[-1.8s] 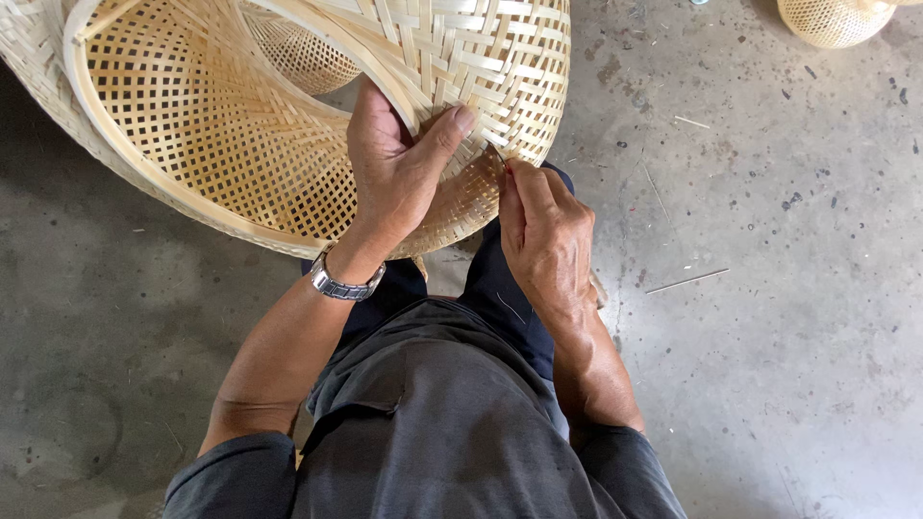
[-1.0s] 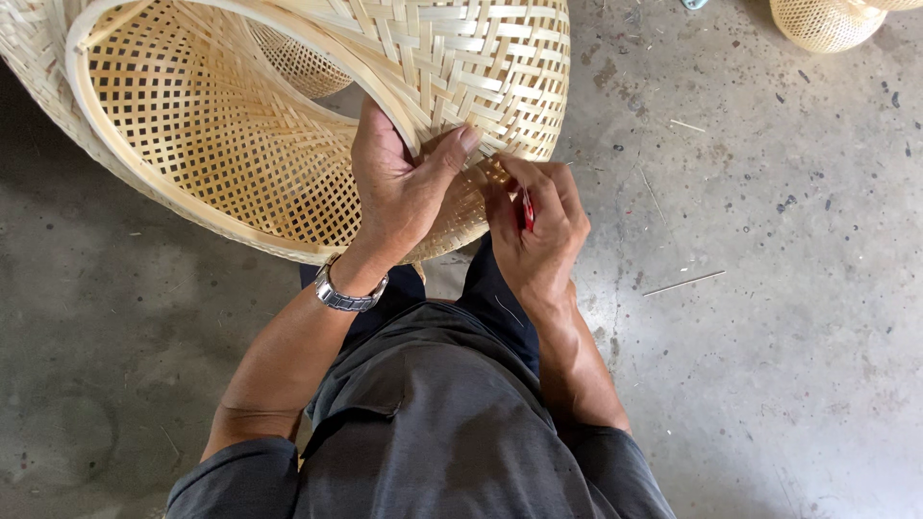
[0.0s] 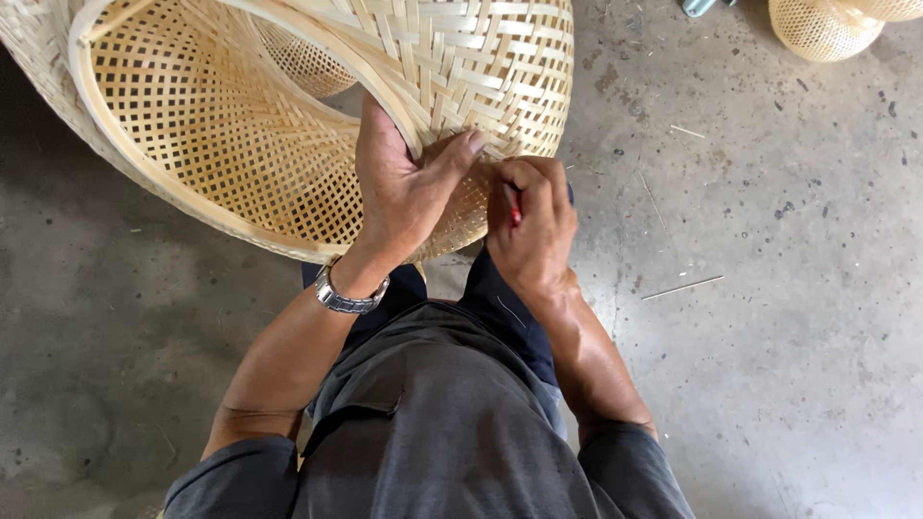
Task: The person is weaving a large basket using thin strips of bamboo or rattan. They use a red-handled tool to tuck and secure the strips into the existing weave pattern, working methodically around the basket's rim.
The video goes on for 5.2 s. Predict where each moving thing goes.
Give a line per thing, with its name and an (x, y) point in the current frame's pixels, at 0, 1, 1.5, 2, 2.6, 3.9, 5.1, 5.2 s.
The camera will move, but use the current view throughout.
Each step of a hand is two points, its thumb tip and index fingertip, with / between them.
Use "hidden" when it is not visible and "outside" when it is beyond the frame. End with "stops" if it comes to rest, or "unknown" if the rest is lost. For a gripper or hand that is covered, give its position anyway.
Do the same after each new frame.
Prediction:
red knife tool with long wooden handle: (515, 212) (525, 206) (553, 207) (538, 223) (530, 200) (562, 227) (530, 199) (529, 199)
left hand: (472, 137)/(430, 77) (465, 133)/(424, 71) (395, 93)/(396, 86) (425, 93)/(403, 54) (440, 103)/(419, 59) (442, 116)/(413, 76) (474, 148)/(379, 65) (474, 148)/(379, 66)
right hand: (499, 176)/(508, 163) (487, 173)/(494, 156) (528, 174)/(548, 141) (517, 181)/(530, 165) (494, 181)/(511, 151) (565, 180)/(545, 172) (483, 178)/(498, 153) (476, 178)/(493, 154)

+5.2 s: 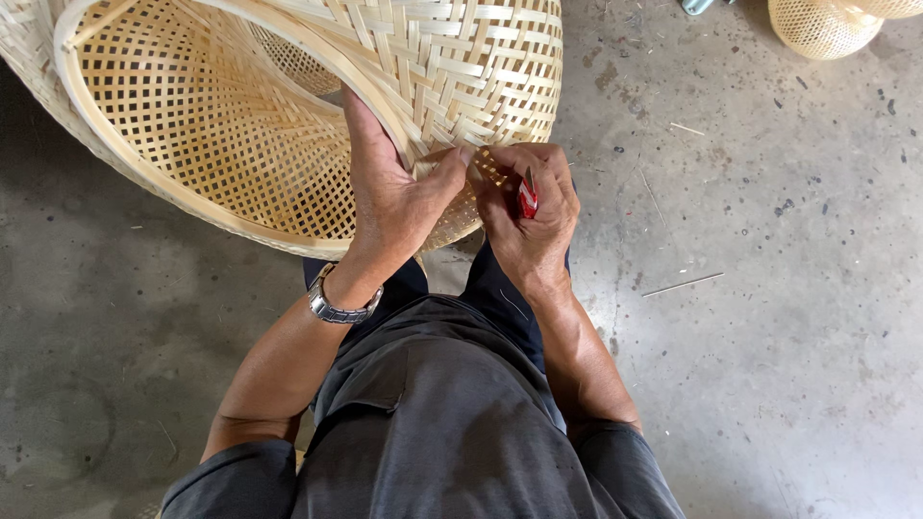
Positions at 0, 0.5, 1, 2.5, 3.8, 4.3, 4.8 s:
large woven bamboo basket: (288, 98) (291, 99) (286, 97) (282, 102) (238, 74) stops
red knife tool with long wooden handle: (528, 199) (519, 205) (513, 202) (595, 178) (550, 234) (466, 161) (449, 148)
left hand: (471, 148)/(374, 67) (471, 149)/(360, 72) (472, 146)/(373, 74) (419, 142)/(406, 85) (354, 22)/(371, 13) (364, 60)/(365, 42) (378, 70)/(383, 61)
right hand: (475, 177)/(490, 154) (477, 183)/(487, 151) (478, 190)/(484, 155) (503, 160)/(452, 113) (544, 157)/(558, 112) (450, 172)/(485, 99) (428, 162)/(476, 78)

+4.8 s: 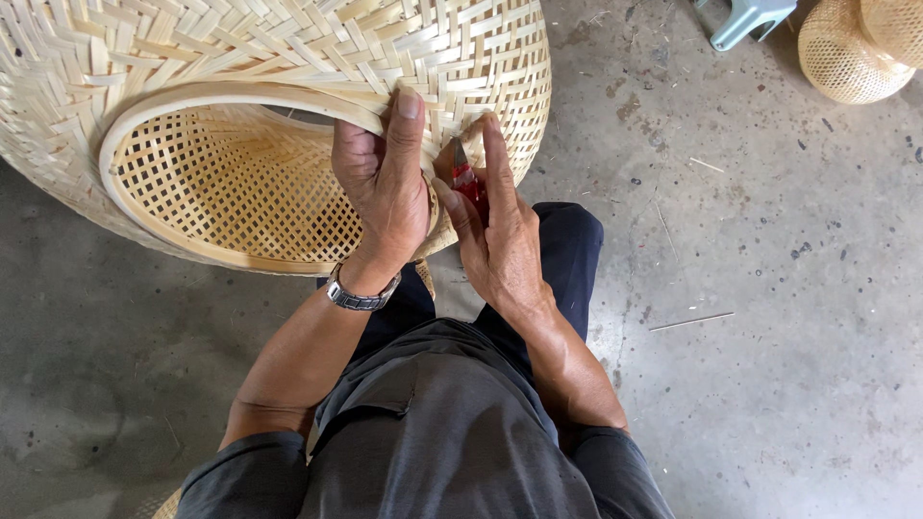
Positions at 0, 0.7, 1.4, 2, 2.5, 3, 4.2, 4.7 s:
red knife tool with long wooden handle: (469, 185) (468, 181) (559, 215) (509, 202) (510, 191) (526, 208) (497, 215) (509, 204)
left hand: (407, 111)/(412, 102) (421, 112)/(423, 103) (386, 113)/(385, 95) (420, 134)/(393, 100) (416, 135)/(392, 102) (404, 129)/(386, 97) (420, 137)/(387, 96) (408, 129)/(408, 114)
right hand: (447, 195)/(500, 121) (447, 185)/(487, 119) (563, 169)/(592, 129) (485, 171)/(487, 149) (485, 166)/(487, 153) (503, 189)/(500, 163) (472, 191)/(482, 158) (479, 176)/(483, 141)

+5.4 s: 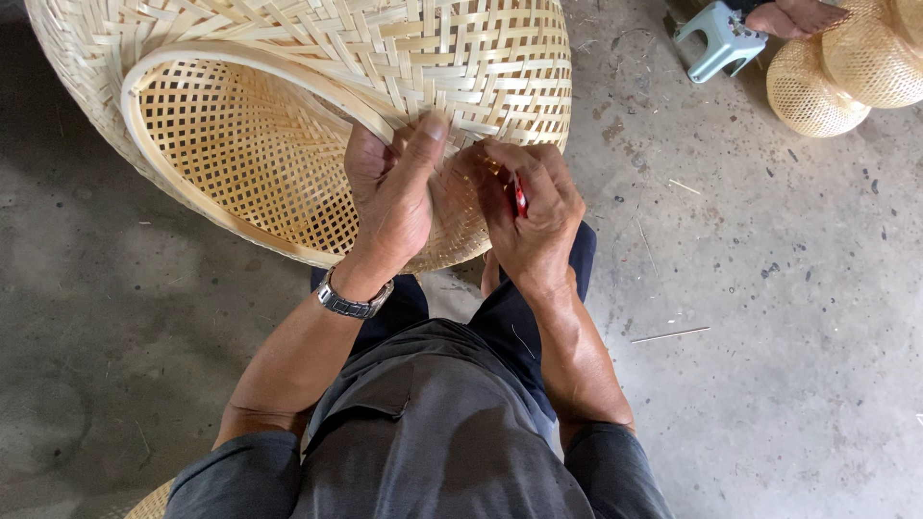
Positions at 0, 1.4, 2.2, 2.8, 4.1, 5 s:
red knife tool with long wooden handle: (518, 199) (545, 222) (544, 224) (545, 200) (551, 210) (556, 231)
left hand: (433, 130)/(431, 123) (458, 136)/(441, 108) (459, 137)/(443, 117) (448, 142)/(433, 115) (445, 141)/(440, 123) (474, 171)/(468, 152)
right hand: (483, 176)/(495, 148) (497, 189)/(510, 163) (500, 177)/(512, 171) (494, 177)/(513, 143) (498, 170)/(517, 167) (503, 200)/(530, 168)

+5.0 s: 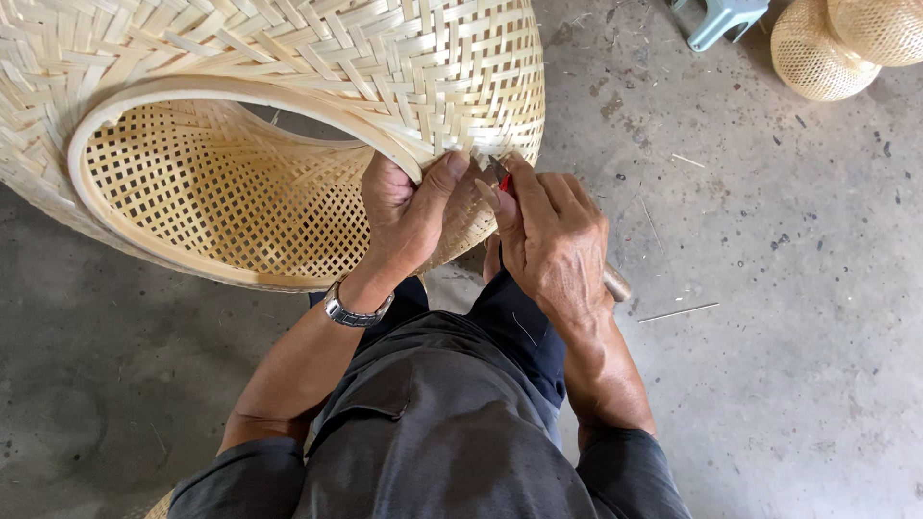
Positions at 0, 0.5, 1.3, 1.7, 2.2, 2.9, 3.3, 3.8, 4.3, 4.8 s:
large woven bamboo basket: (274, 123) (275, 128) (272, 128) (279, 129) (278, 129) (274, 124) (318, 98) (278, 99) (270, 116) (280, 125)
red knife tool with long wooden handle: (545, 221) (548, 225) (539, 237) (525, 236) (526, 238) (562, 205) (556, 199) (528, 224) (538, 230) (551, 218)
left hand: (456, 163)/(449, 143) (462, 173)/(455, 153) (442, 166)/(432, 150) (426, 166)/(407, 143) (427, 167)/(412, 145) (384, 152)/(406, 157) outside (388, 83)/(390, 40) (393, 140)/(396, 117) (408, 156)/(376, 111)
right hand: (488, 192)/(515, 156) (494, 192)/(512, 164) (492, 210)/(502, 181) (506, 219)/(512, 188) (472, 217)/(489, 185) (509, 195)/(566, 136) (500, 186)/(544, 135) (492, 187)/(510, 151) (522, 184)/(533, 165) (523, 187)/(528, 137)

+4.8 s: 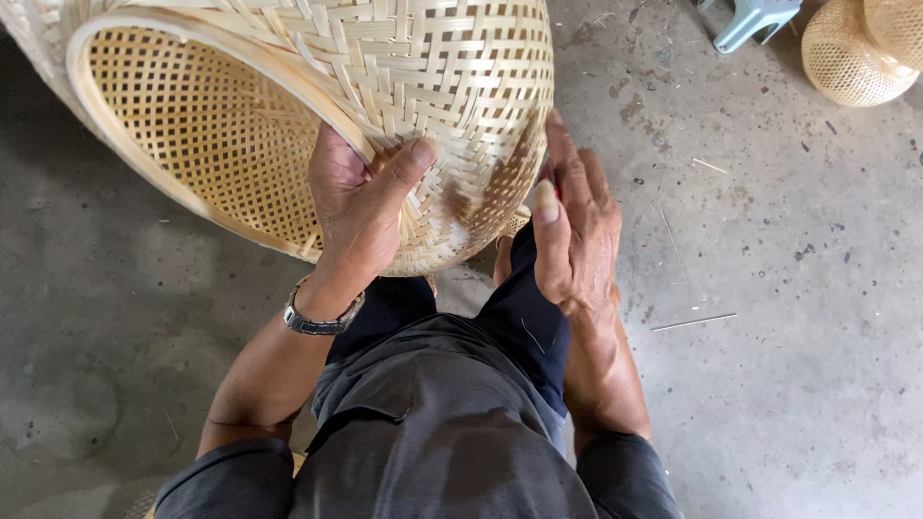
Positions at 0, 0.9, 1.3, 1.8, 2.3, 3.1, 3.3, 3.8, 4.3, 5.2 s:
large woven bamboo basket: (296, 112) (339, 115) (344, 116) (351, 117) (350, 104) (314, 93) (311, 89) (299, 84) (304, 89) (320, 98)
red knife tool with long wooden handle: (566, 218) (612, 177) (614, 179) (670, 149) (613, 210) (521, 163) (520, 158) (505, 155) (693, 205) (599, 182)
left hand: (423, 148)/(392, 101) (433, 157)/(410, 103) (434, 157)/(414, 103) (448, 161)/(421, 93) (451, 131)/(429, 83) (472, 119)/(442, 74) (474, 114)/(446, 72) (445, 99)/(437, 66) (393, 84)/(388, 49) (421, 122)/(393, 71)
right hand: (539, 184)/(546, 133) (505, 182)/(499, 85) (511, 186)/(480, 131) (531, 153)/(483, 121) (507, 173)/(479, 145) (496, 163)/(536, 91) (490, 153)/(521, 89) (496, 142)/(512, 86) (711, 130)/(703, 169) (503, 155)/(523, 74)

